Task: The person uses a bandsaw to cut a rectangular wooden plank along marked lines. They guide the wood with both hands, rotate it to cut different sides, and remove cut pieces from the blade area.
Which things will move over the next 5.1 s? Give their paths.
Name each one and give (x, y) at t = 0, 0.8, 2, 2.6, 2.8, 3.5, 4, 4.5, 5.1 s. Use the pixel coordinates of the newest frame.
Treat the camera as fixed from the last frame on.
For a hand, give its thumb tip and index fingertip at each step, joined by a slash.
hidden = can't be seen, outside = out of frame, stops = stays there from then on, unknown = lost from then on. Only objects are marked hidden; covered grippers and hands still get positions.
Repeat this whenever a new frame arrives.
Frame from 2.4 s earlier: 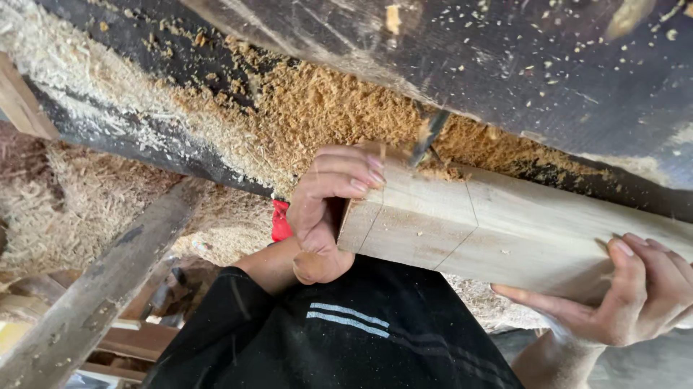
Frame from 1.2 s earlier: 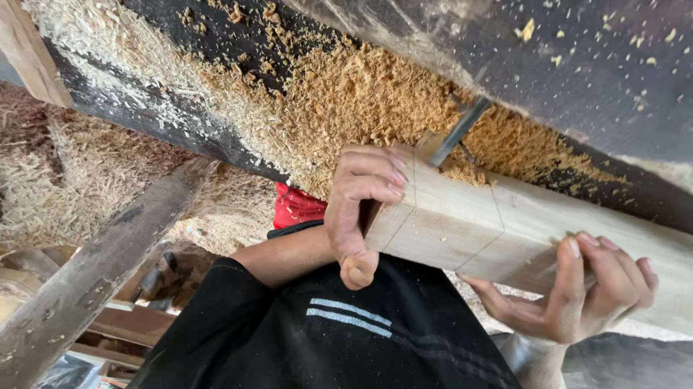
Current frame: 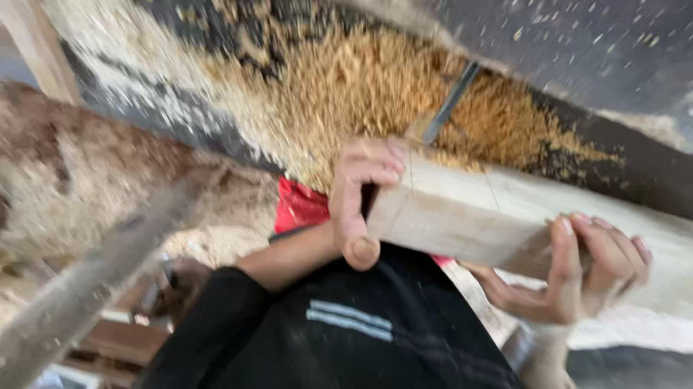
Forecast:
long pale wooden plank: (541, 229) (581, 233) (572, 260) (554, 245) (574, 238) (592, 259) (569, 253) (548, 229) (553, 233)
left hand: (355, 255)/(392, 170) (380, 273)/(427, 182) (384, 262)/(418, 171) (374, 254)/(416, 164) (368, 252)/(415, 164) (391, 256)/(424, 165) (327, 220)/(372, 141) (396, 216)/(412, 137) (327, 160)/(345, 100)
right hand: (469, 247)/(560, 215) (496, 266)/(602, 240) (484, 276)/(585, 237) (486, 267)/(586, 232) (483, 267)/(592, 237) (474, 268)/(587, 236) (435, 251)/(536, 216) (463, 238)/(568, 200) (420, 228)/(519, 179)

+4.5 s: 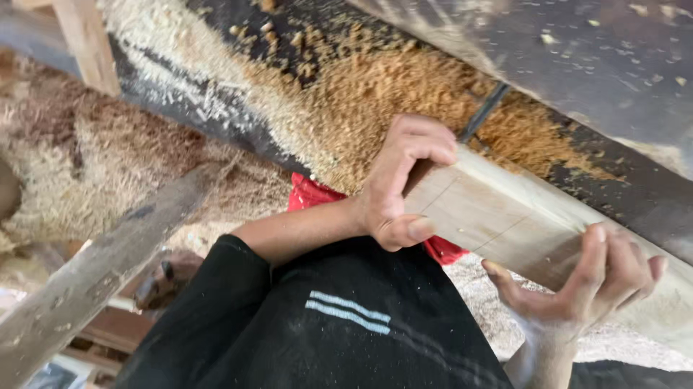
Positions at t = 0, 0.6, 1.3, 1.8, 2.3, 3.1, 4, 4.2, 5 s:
long pale wooden plank: (563, 243) (567, 247) (572, 235) (610, 244) (638, 271) (665, 297) (600, 324) (569, 345) (498, 275)
left hand: (426, 223)/(442, 151) (366, 168)/(379, 112) (371, 151)/(384, 109) (389, 178)/(409, 114) (423, 179)/(435, 125) (401, 143)/(415, 100) (369, 185)/(362, 144) (321, 264)/(334, 245) unknown
right hand: (477, 247)/(579, 217) (437, 235)/(534, 195) (454, 226)/(535, 171) (472, 227)/(551, 174) (487, 232)/(571, 180) (483, 210)/(563, 155) (439, 224)/(497, 178) (446, 224)/(498, 180) (466, 311)/(466, 268)

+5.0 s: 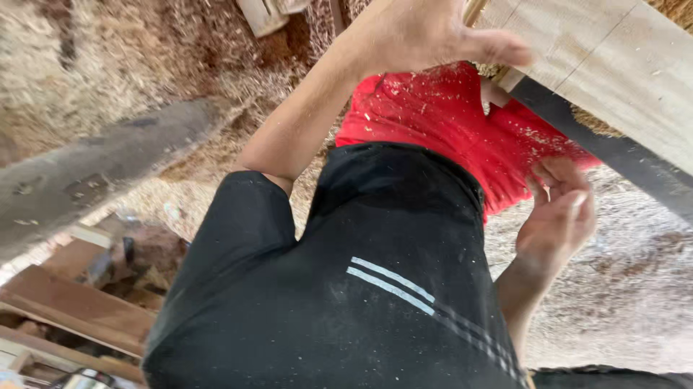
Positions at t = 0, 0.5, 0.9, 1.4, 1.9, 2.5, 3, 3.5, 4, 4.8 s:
long pale wooden plank: (642, 136) (577, 137) (588, 167) (591, 185) (665, 243) (512, 24) outside outside outside outside
right hand: (590, 190)/(570, 161) (651, 208)/(601, 154) (627, 226)/(580, 158) (640, 263)/(637, 214) outside (578, 134)/(598, 32) outside (674, 152)/(650, 121) (677, 168)/(641, 126) (664, 61)/(633, 57)

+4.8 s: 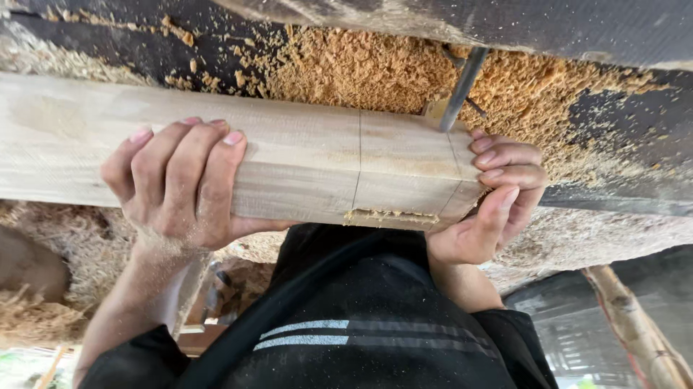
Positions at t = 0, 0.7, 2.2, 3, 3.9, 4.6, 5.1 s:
long pale wooden plank: (217, 151) (220, 149) (229, 152) (223, 139) (231, 150) (212, 152) (453, 197)
left hand: (296, 222)/(232, 147) (302, 217)/(236, 141) (305, 228)/(239, 156) (316, 189)/(235, 117) (322, 219)/(254, 147) (331, 198)/(264, 117) unknown
right hand: (511, 195)/(489, 184) (535, 205)/(495, 175) (562, 244)/(494, 194) (563, 225)/(499, 168) (613, 244)/(522, 183) (570, 227)/(524, 161) (518, 268)/(493, 193)

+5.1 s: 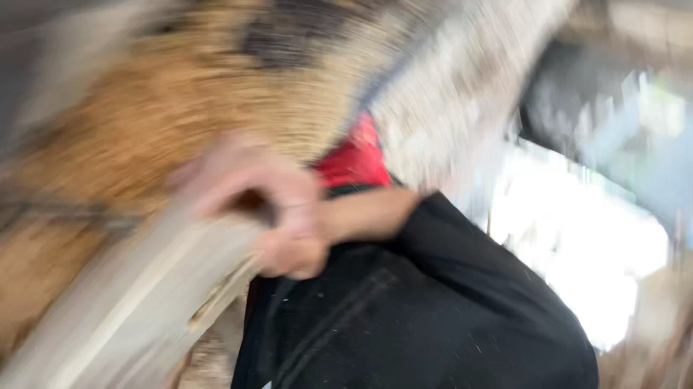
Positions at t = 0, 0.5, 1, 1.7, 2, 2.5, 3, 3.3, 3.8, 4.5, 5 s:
long pale wooden plank: (119, 308) (147, 298) outside (55, 369) (53, 363) (44, 369) (57, 369) (57, 362) (47, 365) (74, 350) (76, 344)
right hand: (276, 258)/(215, 213) (298, 223)/(220, 178) (309, 161)/(239, 132) (320, 167)/(264, 137) (333, 152)/(265, 128) (293, 170)/(237, 133) (325, 154)/(263, 124) (338, 138)/(272, 112) (284, 159)/(251, 106) (335, 128)/(277, 100) (364, 115)/(285, 88)

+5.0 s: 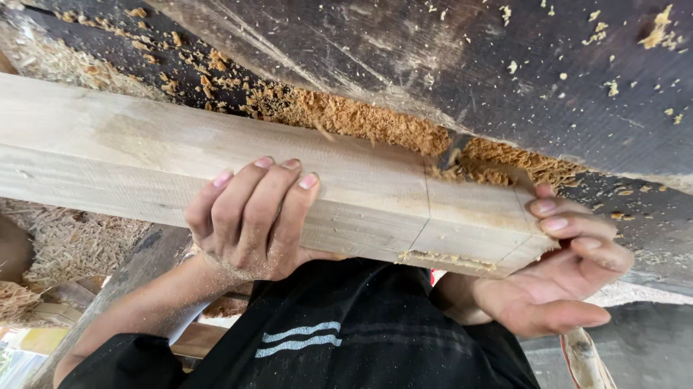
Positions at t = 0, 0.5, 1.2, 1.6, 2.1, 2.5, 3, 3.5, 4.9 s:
long pale wooden plank: (254, 178) (233, 187) (254, 183) (250, 184) (270, 187) (248, 177) (226, 185) (226, 190) (222, 182)
left hand: (340, 247)/(303, 176) (352, 264)/(314, 169) (342, 239)/(315, 184) (362, 271)/(327, 182) (369, 258)/(320, 173) (359, 225)/(318, 154) (323, 205)/(298, 157) (321, 233)/(270, 155) (298, 244)/(244, 157)
right hand: (602, 324)/(573, 249) (573, 307)/(562, 249) (591, 312)/(572, 254) (621, 315)/(594, 253) (625, 302)/(604, 230) (592, 280)/(583, 227) (548, 285)/(542, 232) (538, 296)/(526, 231) (509, 296)/(495, 239)

